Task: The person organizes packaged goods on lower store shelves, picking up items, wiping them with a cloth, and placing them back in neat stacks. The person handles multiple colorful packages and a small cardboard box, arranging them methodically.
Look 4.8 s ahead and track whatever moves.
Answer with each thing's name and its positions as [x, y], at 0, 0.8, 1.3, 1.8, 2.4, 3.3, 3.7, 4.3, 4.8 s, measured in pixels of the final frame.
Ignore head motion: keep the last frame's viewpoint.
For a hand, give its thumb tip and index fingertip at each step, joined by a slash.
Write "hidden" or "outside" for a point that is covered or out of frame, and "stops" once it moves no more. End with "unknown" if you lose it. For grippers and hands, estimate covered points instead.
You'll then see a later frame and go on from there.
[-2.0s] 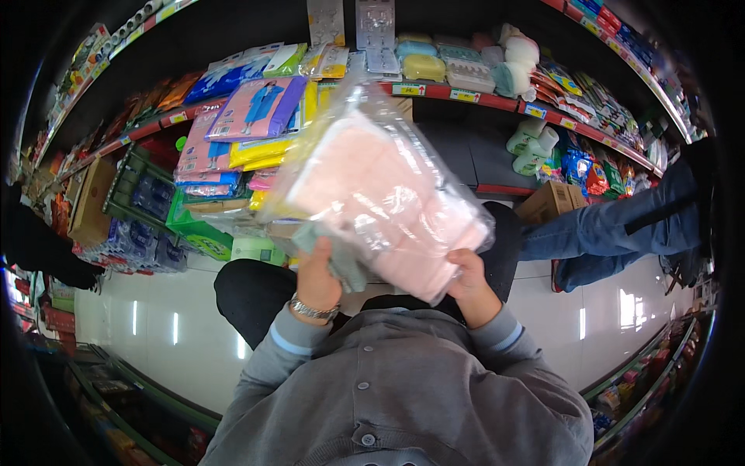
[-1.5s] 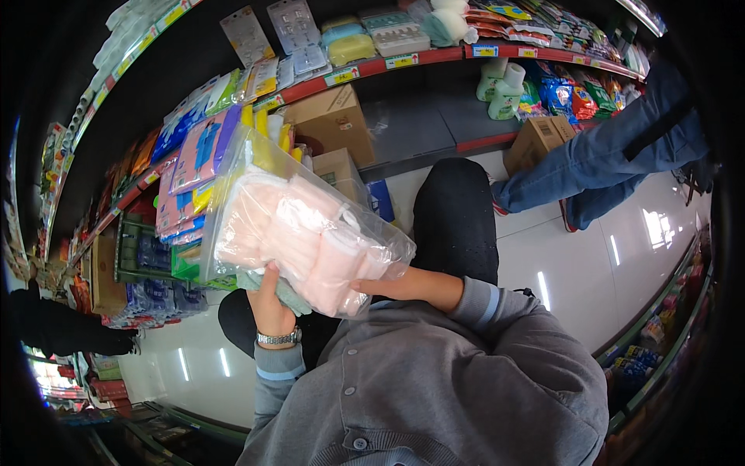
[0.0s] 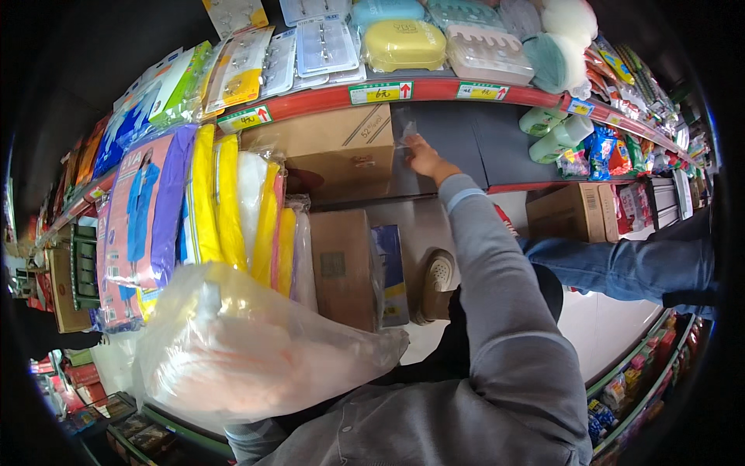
clear zip bag of pink cloths: hidden [254, 330] [290, 367] [314, 398] [417, 362] [417, 464] outside outside [372, 453]
green wiping cloth: hidden [230, 370] [244, 376] [261, 388] [157, 277] [116, 249] stops
right hand: [405, 161]/[404, 139] [503, 391]/[499, 390] [571, 267]/[566, 261] [372, 368]/[352, 360] [535, 315]/[506, 309] [583, 415]/[558, 417] outside [520, 431]/[589, 407] [496, 389]/[484, 382]

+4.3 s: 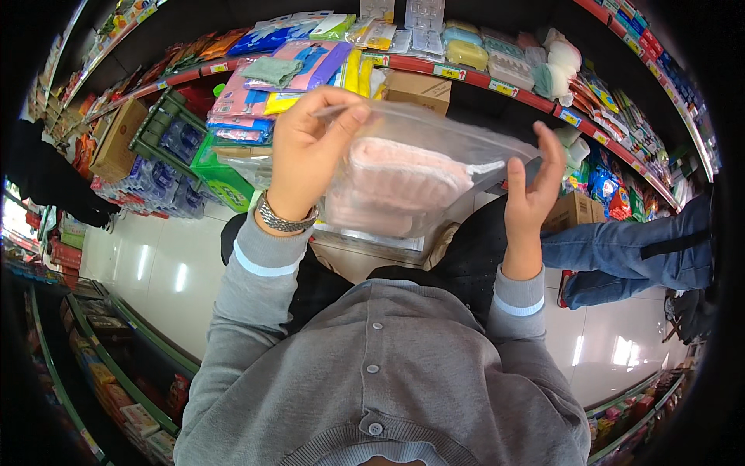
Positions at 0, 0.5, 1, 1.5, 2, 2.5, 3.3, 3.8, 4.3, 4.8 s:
clear zip bag of pink cloths: [410, 177] [429, 151] [448, 173] [464, 177] [494, 178] [465, 125] [458, 136] [462, 137] [456, 141] [443, 135]
left hand: [366, 112]/[365, 107] [364, 78]/[366, 69] [425, 197]/[425, 161] [446, 180]/[452, 180] [450, 188]/[449, 186] [413, 232]/[423, 217] [406, 222]/[418, 208] [404, 223]/[416, 210] [401, 206]/[407, 187] [266, 106]/[260, 99]
right hand: [511, 157]/[540, 130] [493, 153]/[486, 157] [501, 163]/[487, 155] [544, 238]/[527, 228] [510, 186]/[509, 181] [464, 135]/[468, 134] [445, 161]/[461, 146] [434, 153]/[437, 140] [467, 134]/[474, 123] [315, 85]/[318, 69]

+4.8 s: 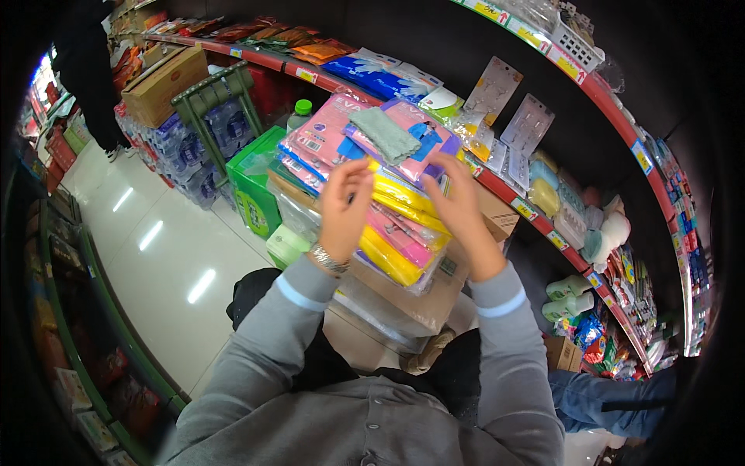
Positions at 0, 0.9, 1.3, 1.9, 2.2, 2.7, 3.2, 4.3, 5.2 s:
green wiping cloth: [385, 134] [498, 149] stops
purple raincoat pack with pink label: [407, 140] [407, 140] [402, 138] [504, 156] [451, 213] [458, 230] [528, 223] [463, 238] [455, 238]
left hand: [372, 181]/[368, 167] [334, 174]/[339, 169] [349, 177]/[351, 169] [419, 224]/[427, 215] [424, 233]/[422, 212] [423, 227]/[433, 219] [436, 238]/[449, 226] [437, 229]/[439, 213] [405, 184]/[413, 176]
right hand: [424, 180]/[434, 162] [505, 141]/[524, 138] [388, 172]/[405, 147] [539, 212]/[543, 196] [498, 273]/[496, 255] [507, 280]/[495, 267] [536, 295]/[525, 280] [487, 292]/[483, 281] [484, 288]/[477, 279]

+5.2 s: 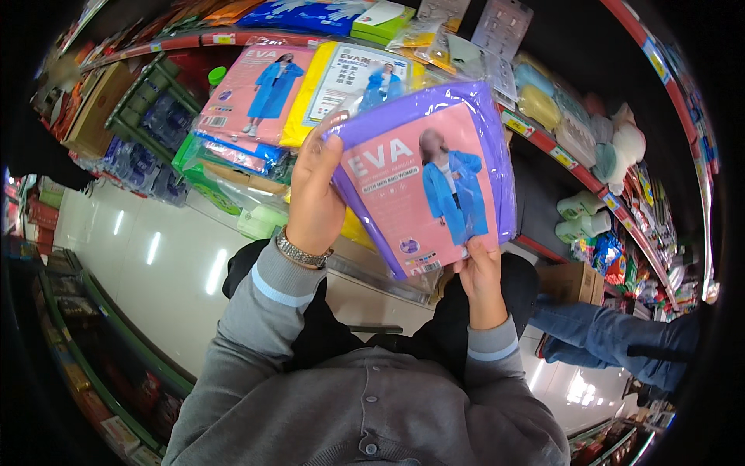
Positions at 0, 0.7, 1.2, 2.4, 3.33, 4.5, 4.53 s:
purple raincoat pack with pink label: [424, 181] [461, 168] [466, 186] [540, 198] [522, 191] hidden hidden
yellow raincoat pack with white label: [352, 87] [352, 87] [352, 87] [352, 87] [352, 87] [398, 92] [402, 90]
left hand: [325, 133]/[342, 116] [398, 201]/[403, 174] [386, 227]/[390, 203] [442, 322]/[467, 290] [452, 306]/[473, 277] [352, 131]/[327, 91] [351, 127]/[326, 88]
right hand: [476, 237]/[467, 224] [468, 242]/[473, 232] [488, 237]/[503, 227] [541, 213]/[541, 215] [498, 213]/[500, 200] [441, 122]/[466, 74] [447, 127]/[476, 78]

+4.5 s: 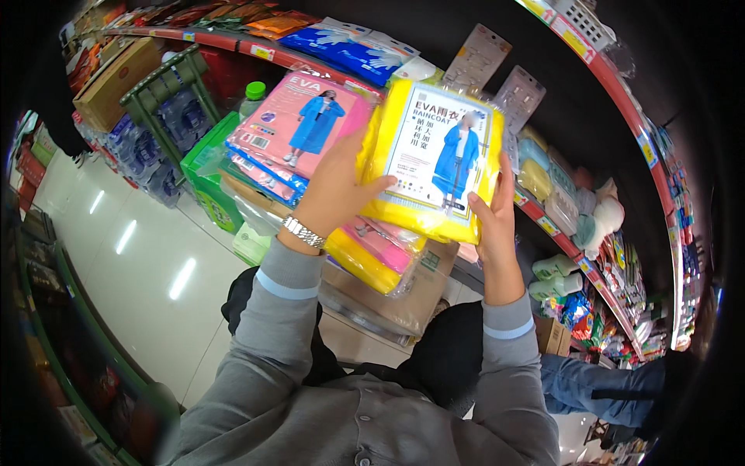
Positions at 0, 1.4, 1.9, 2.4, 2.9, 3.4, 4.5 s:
yellow raincoat pack with white label: [435, 155] [526, 270] [514, 270] [523, 271] stops
left hand: [387, 179]/[372, 137] [433, 353]/[441, 343] [414, 366]/[422, 357] [414, 364]/[418, 356] [416, 359]/[412, 355] [405, 354]/[402, 357] [396, 356]/[395, 362]
right hand: [468, 196]/[498, 156] [523, 282]/[521, 282] [505, 282]/[505, 281] [512, 282]/[510, 282] [495, 275]/[498, 266] [507, 283]/[510, 269] [500, 278]/[500, 266]

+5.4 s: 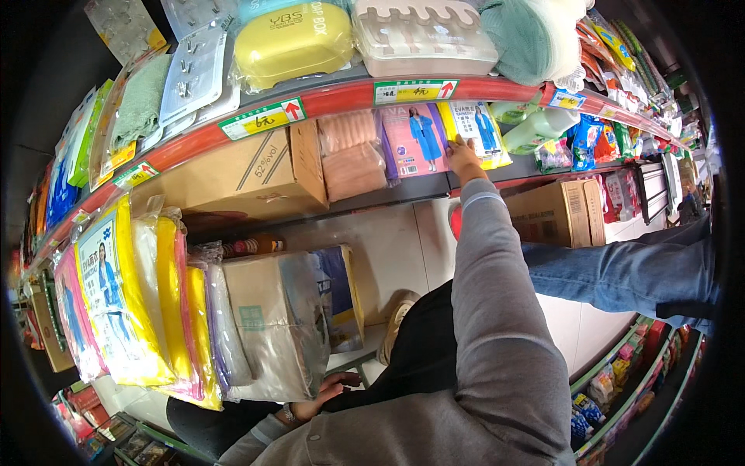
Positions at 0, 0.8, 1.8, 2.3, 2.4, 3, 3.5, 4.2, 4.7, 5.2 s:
yellow raincoat pack with white label: [116, 291] [116, 291] [160, 386] [186, 423] [178, 427] [187, 423] [190, 420] [193, 422] [189, 418] [198, 428]
white raincoat pack with pink label: [147, 274] [147, 274] [147, 274] [147, 274] [147, 274] [140, 272] [67, 280] [83, 272] stops
yellow raincoat pack with pink label: [171, 297] [171, 297] [171, 297] [171, 297] [171, 297] [171, 297] [171, 297] [171, 297] [144, 273] outside
left hand: [341, 384]/[355, 377] [354, 405]/[360, 383] [196, 429]/[224, 416] [190, 458]/[179, 436] [184, 465]/[173, 444] [192, 456]/[184, 437] [194, 450]/[188, 430] [196, 453]/[188, 434] stops
right hand: [447, 152]/[446, 142] [403, 188]/[404, 172] [246, 436]/[215, 389] [263, 436]/[255, 415] [216, 370]/[210, 351] [155, 292]/[137, 234] [69, 297]/[60, 253] [216, 275]/[220, 253] [160, 256]/[168, 247] outside/[232, 460]

